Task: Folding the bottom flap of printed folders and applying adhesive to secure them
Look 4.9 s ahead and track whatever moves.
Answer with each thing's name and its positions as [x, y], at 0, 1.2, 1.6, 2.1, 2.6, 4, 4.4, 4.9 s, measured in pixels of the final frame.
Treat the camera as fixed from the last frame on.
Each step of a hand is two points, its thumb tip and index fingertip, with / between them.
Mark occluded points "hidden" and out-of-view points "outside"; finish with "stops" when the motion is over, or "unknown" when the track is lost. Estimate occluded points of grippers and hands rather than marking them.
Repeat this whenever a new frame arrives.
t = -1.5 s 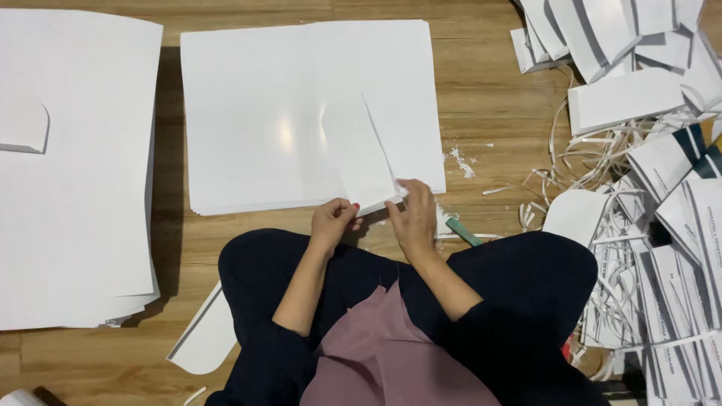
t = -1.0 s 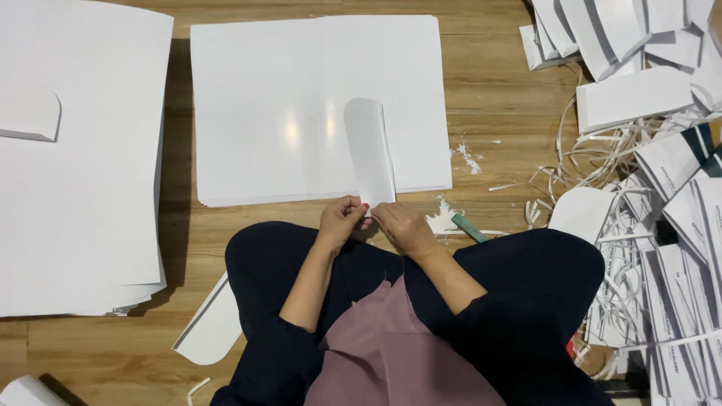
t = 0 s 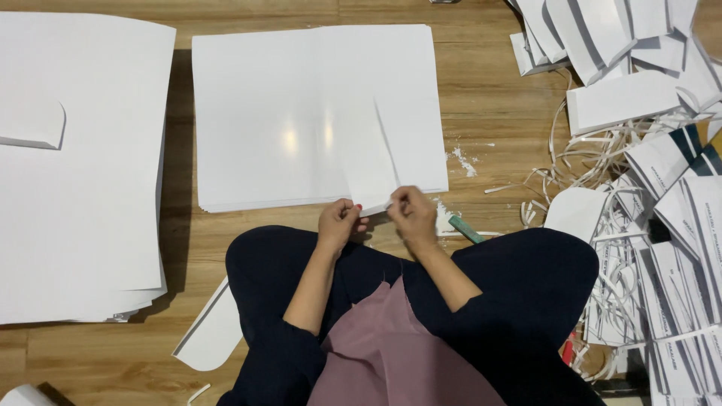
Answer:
white paper pocket flap: [363, 158] [352, 155] [370, 165] [380, 160] [382, 170] stops
left hand: [360, 207]/[362, 210] [350, 202]/[351, 203] [350, 195]/[353, 197] [328, 183]/[324, 184] [334, 192]/[329, 189] stops
right hand: [390, 200]/[393, 200] [581, 200]/[617, 190] [422, 195]/[420, 192] [439, 172]/[444, 172] [436, 183]/[440, 179] stops

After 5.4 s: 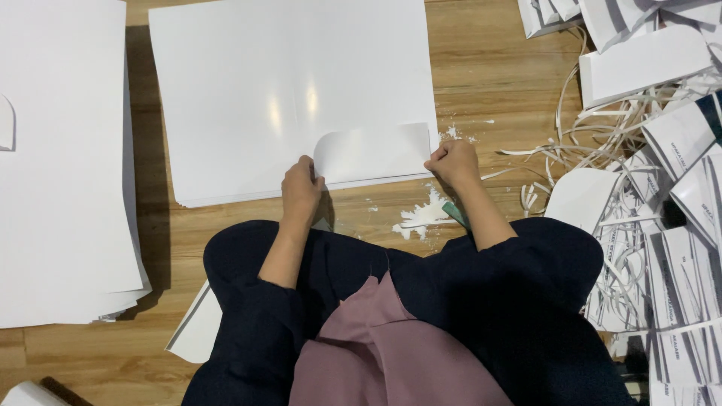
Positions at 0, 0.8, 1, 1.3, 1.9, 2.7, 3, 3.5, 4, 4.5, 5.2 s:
printed glossy folder: [297, 97] [297, 97] [297, 97] [297, 97] [297, 97] [294, 96] [295, 99] [365, 69] [346, 76] [349, 81] [349, 84]
green flat tool: [453, 212] [452, 212] [442, 180] [419, 126] [301, 189] [451, 219] stops
left hand: [319, 181]/[314, 170] [405, 172]/[397, 140] [404, 174]/[397, 139] [402, 175]/[398, 141] [415, 142]/[394, 140] [196, 184]/[180, 180] [188, 185]/[182, 187] [300, 155]/[300, 160] [303, 164]/[299, 165] [301, 164]/[297, 167] [306, 173]/[303, 175]
right hand: [430, 165]/[432, 160] [454, 227]/[461, 206] [444, 191]/[449, 181] [428, 140]/[433, 134] [378, 210]/[384, 204] [421, 180]/[437, 170] [439, 161]/[446, 160] [324, 185]/[332, 183] [361, 138]/[374, 101] [371, 134]/[380, 97] [380, 129]/[388, 96]

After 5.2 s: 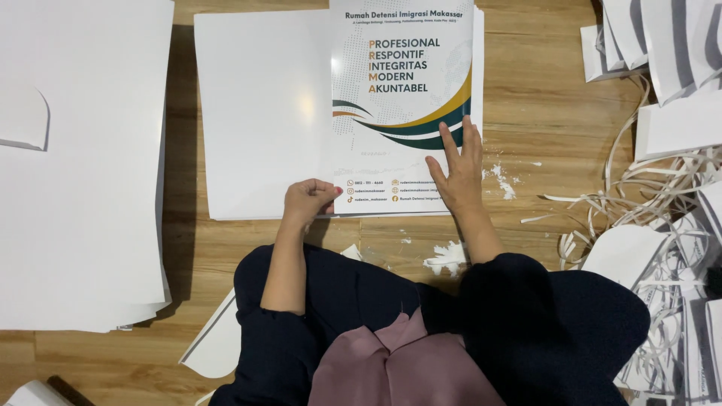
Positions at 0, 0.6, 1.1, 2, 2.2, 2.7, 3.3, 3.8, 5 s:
printed glossy folder: [402, 105] [400, 105] [388, 104] [389, 110] [394, 112] [398, 108] [400, 89] [402, 101] [352, 138]
left hand: [340, 190]/[335, 190] [342, 190]/[337, 193] [311, 189]/[304, 190] [310, 189]/[298, 179] [374, 191]/[380, 152] [377, 196]/[394, 152] [384, 198]/[398, 152] [380, 195]/[396, 152] [35, 200]/outside
right hand: [427, 156]/[441, 124] [423, 157]/[445, 120] [394, 162]/[417, 125] [395, 165]/[418, 129] [396, 167]/[418, 130] [436, 197]/[497, 176] [450, 32]/[514, 12] [440, 176]/[480, 117] [397, 225]/[397, 250]

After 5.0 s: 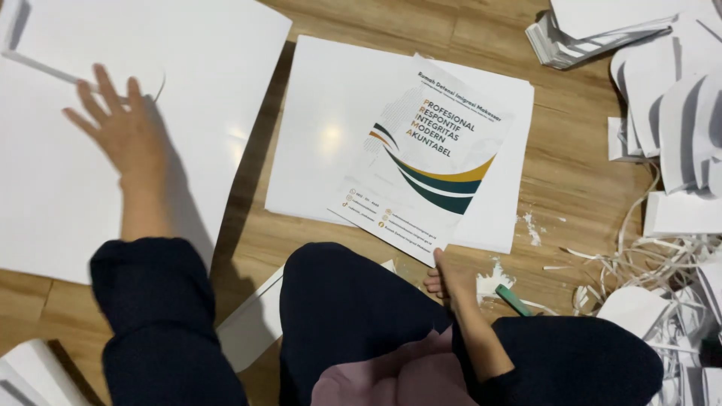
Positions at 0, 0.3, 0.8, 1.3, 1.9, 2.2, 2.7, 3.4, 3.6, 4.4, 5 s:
white paper pocket flap: [81, 47] [103, 85] [254, 162] [392, 178] [467, 201] [436, 187] [425, 187] [419, 190] [429, 194] [464, 226] [457, 204]
printed glossy folder: [426, 156] [425, 144] [500, 168] hidden hidden hidden hidden hidden hidden hidden hidden
left hand: [137, 163]/[136, 84] [124, 122]/[117, 123] [272, 131]/[267, 127] [397, 175]/[397, 152] [435, 240]/[420, 231] [408, 228]/[405, 230] [412, 231]/[408, 233] [412, 234]/[412, 235] [411, 232]/[410, 232] [441, 248]/[436, 250] [394, 208]/[390, 211]
right hand: [436, 247]/[431, 271] [435, 237]/[439, 259] [589, 227]/[583, 230] unknown

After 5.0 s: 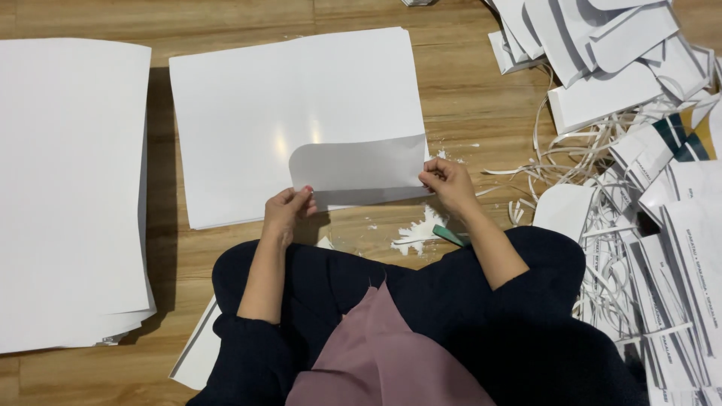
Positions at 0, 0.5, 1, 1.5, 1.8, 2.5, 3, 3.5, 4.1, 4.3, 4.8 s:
white paper pocket flap: [359, 165] [371, 163] [370, 169] [374, 173] [375, 174] [375, 177] [377, 178] [378, 178] [377, 179] [377, 175] [371, 176]
left hand: [309, 189]/[308, 192] [310, 191]/[308, 189] [324, 203]/[316, 204] [324, 204]/[319, 202] [325, 203]/[319, 204] [326, 207]/[321, 208] [327, 205]/[322, 206] [328, 204]/[322, 206] [328, 206]/[323, 207] [326, 205]/[321, 204] [382, 182]/[382, 152]
right hand: [420, 173]/[423, 173] [427, 174]/[430, 168] [426, 174]/[430, 170] [428, 177]/[431, 174] [429, 179]/[432, 176] [429, 181]/[431, 178] [430, 182]/[432, 178] [430, 184]/[433, 179] [428, 184]/[432, 178] [426, 182]/[430, 177] [422, 184]/[428, 180]

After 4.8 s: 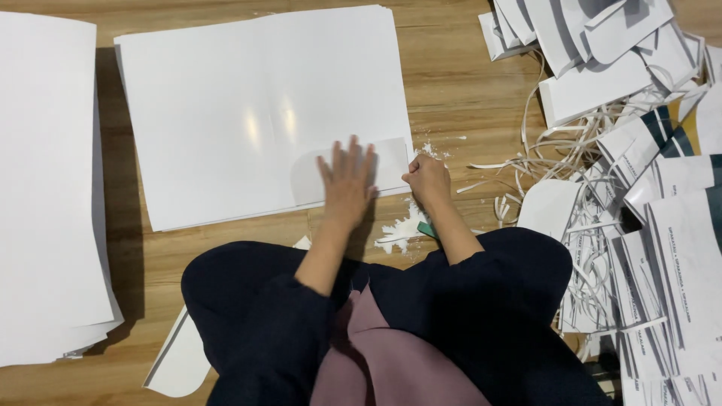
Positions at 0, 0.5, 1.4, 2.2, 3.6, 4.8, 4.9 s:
green flat tool: [428, 229] [428, 229] [422, 210] [459, 182] stops
left hand: [362, 179]/[362, 148] [389, 187]/[385, 157] [389, 187]/[384, 155] [399, 158]/[396, 155] [391, 172]/[395, 155] [387, 176]/[396, 145] [387, 176]/[396, 145]
right hand: [406, 178]/[411, 175] [407, 176]/[423, 177] [421, 221]/[427, 209] [405, 159]/[409, 158] [400, 164]/[404, 158] [406, 161]/[409, 147] [407, 160]/[409, 145]

